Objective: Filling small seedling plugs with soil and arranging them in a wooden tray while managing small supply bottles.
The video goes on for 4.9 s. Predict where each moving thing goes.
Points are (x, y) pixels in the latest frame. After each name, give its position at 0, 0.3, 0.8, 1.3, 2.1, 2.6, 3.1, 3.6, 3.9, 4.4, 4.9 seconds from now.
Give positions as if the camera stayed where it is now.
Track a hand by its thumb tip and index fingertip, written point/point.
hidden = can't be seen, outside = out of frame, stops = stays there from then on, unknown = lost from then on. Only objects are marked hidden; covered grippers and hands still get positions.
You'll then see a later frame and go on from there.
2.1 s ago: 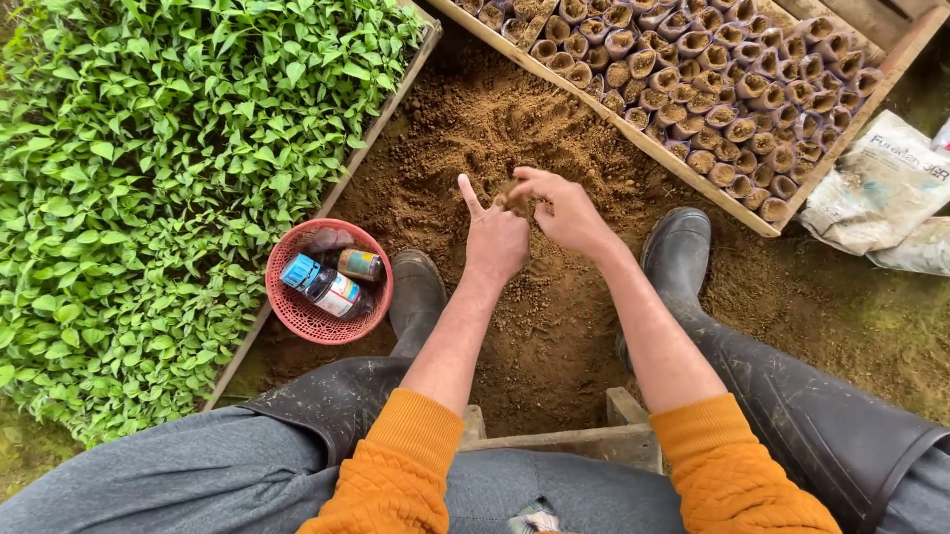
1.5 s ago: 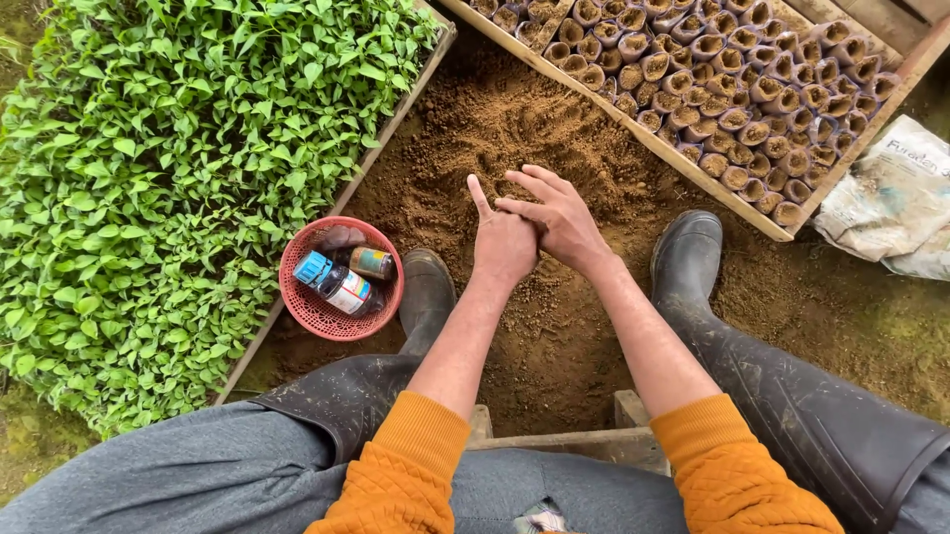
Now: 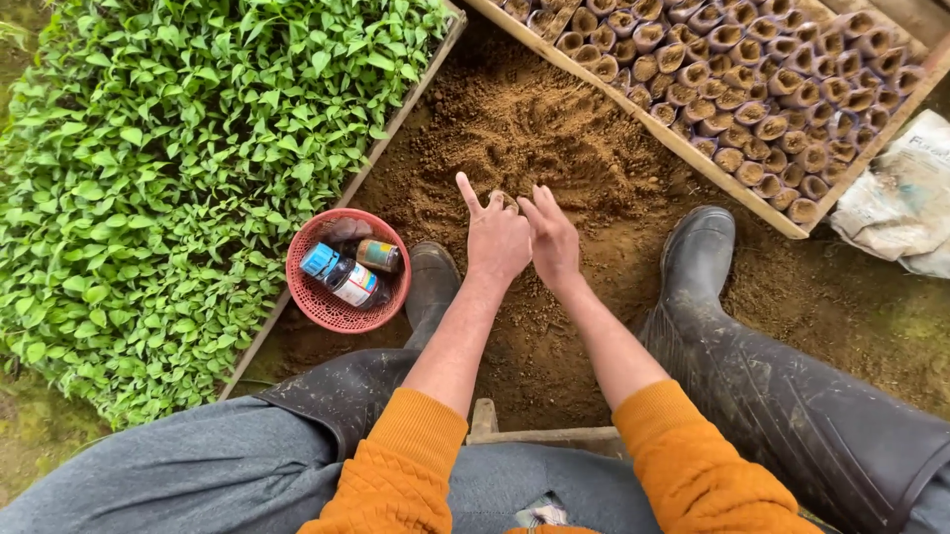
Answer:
small plastic seedling plug bag: (508, 205) (516, 203) (501, 197) (526, 203) (530, 203) (493, 208) (534, 205) (503, 206) (508, 206) (532, 207) (512, 201)
left hand: (523, 235)/(514, 231) (526, 232)/(522, 227) (517, 226)/(510, 225) (531, 232)/(529, 236) (536, 241)/(532, 235) (513, 243)/(500, 239) (544, 236)/(540, 220) (520, 239)/(512, 237) (522, 240)/(515, 233) (542, 241)/(539, 233) (524, 231)/(521, 229)
right hand: (536, 224)/(523, 198) (531, 199)/(524, 177) (523, 225)/(509, 197) (556, 206)/(539, 174) (551, 209)/(540, 182) (535, 225)/(517, 209) (561, 215)/(533, 199) (558, 175)/(579, 141) (524, 225)/(524, 201) (548, 218)/(545, 184) (533, 247)/(555, 222)

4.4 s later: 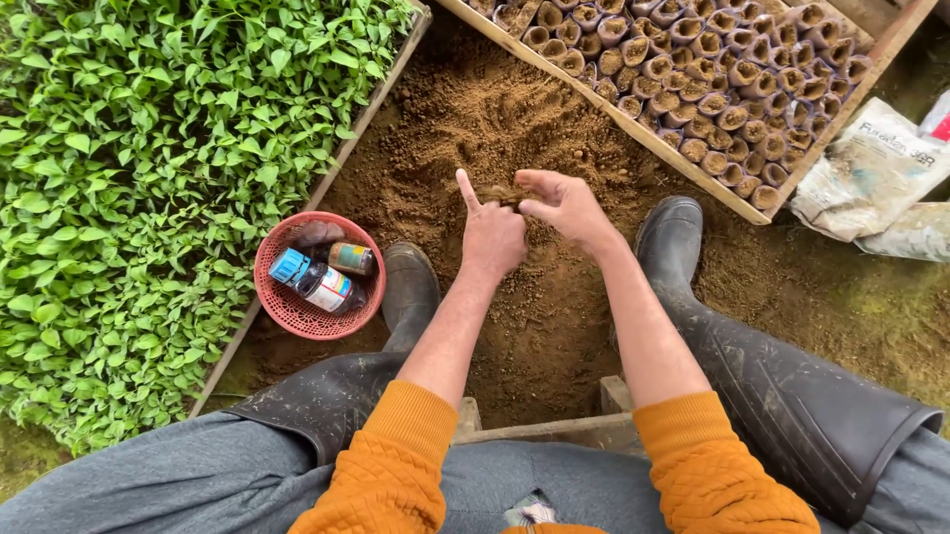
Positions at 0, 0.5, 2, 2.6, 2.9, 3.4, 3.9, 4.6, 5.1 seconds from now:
small plastic seedling plug bag: (505, 200) (485, 194) (504, 211) (511, 204) (503, 201) (469, 197) (519, 198) (522, 193) (523, 192)
left hand: (517, 234)/(513, 226) (498, 224)/(496, 222) (516, 239)/(518, 229) (489, 185)/(515, 202) (485, 178)/(516, 193) (456, 175)/(486, 189) (511, 169)/(529, 190) (514, 168)/(539, 190) (514, 170)/(529, 196)
right hand: (521, 210)/(517, 177) (509, 240)/(529, 214) (513, 215)/(506, 206) (513, 206)/(515, 204) (535, 181)/(534, 172) (515, 197)/(503, 189) (538, 188)/(524, 173) (540, 184)/(539, 173) (539, 183)/(534, 168)

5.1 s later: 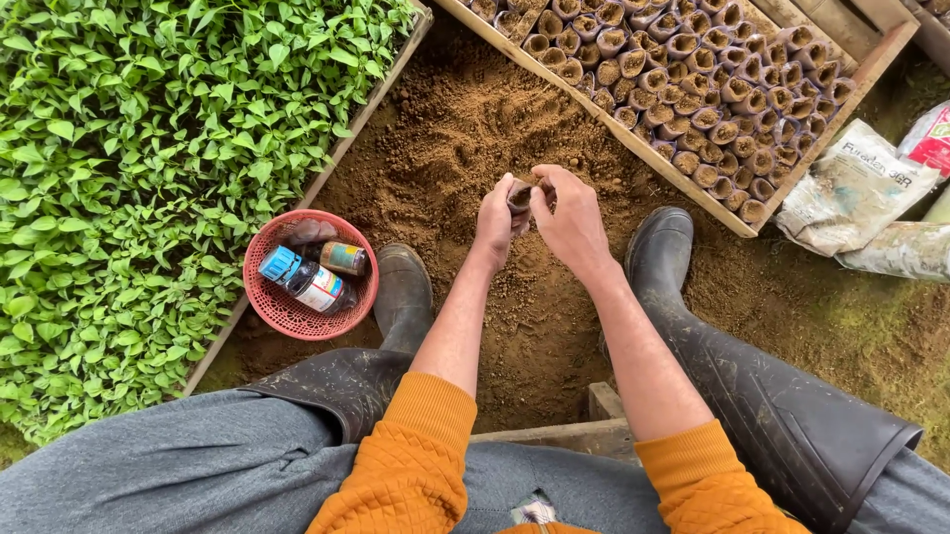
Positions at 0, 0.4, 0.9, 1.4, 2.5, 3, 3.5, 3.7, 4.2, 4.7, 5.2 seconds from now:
small plastic seedling plug bag: (520, 197) (513, 199) (474, 194) (496, 200) (503, 200) (503, 200) (501, 202) (497, 205) (478, 200) (480, 200) (493, 195)
left hand: (510, 176)/(525, 202) (500, 174)/(521, 201) (444, 169)/(480, 195) (482, 171)/(500, 196) (503, 179)/(523, 193) (502, 177)/(520, 183) (505, 176)/(519, 190) (495, 178)/(511, 188) (475, 178)/(496, 187) (474, 179)/(498, 188) (486, 172)/(509, 187)
right hand: (535, 189)/(531, 174) (541, 176)/(536, 172) (500, 218)/(491, 206) (494, 200)/(491, 186) (528, 220)/(497, 199) (543, 215)/(511, 193) (529, 215)/(494, 197) (542, 201)/(530, 166) (501, 227)/(496, 204) (514, 202)/(506, 198) (526, 200)/(509, 172)

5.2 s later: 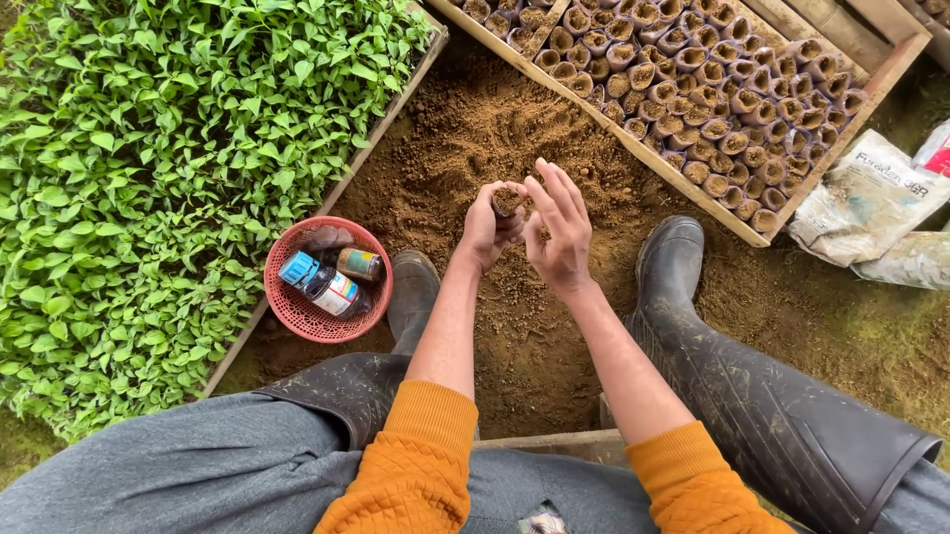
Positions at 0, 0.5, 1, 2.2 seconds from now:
right hand: (538, 207)/(521, 179) (534, 218)/(494, 198) (551, 201)/(530, 181) (560, 185)/(551, 193)

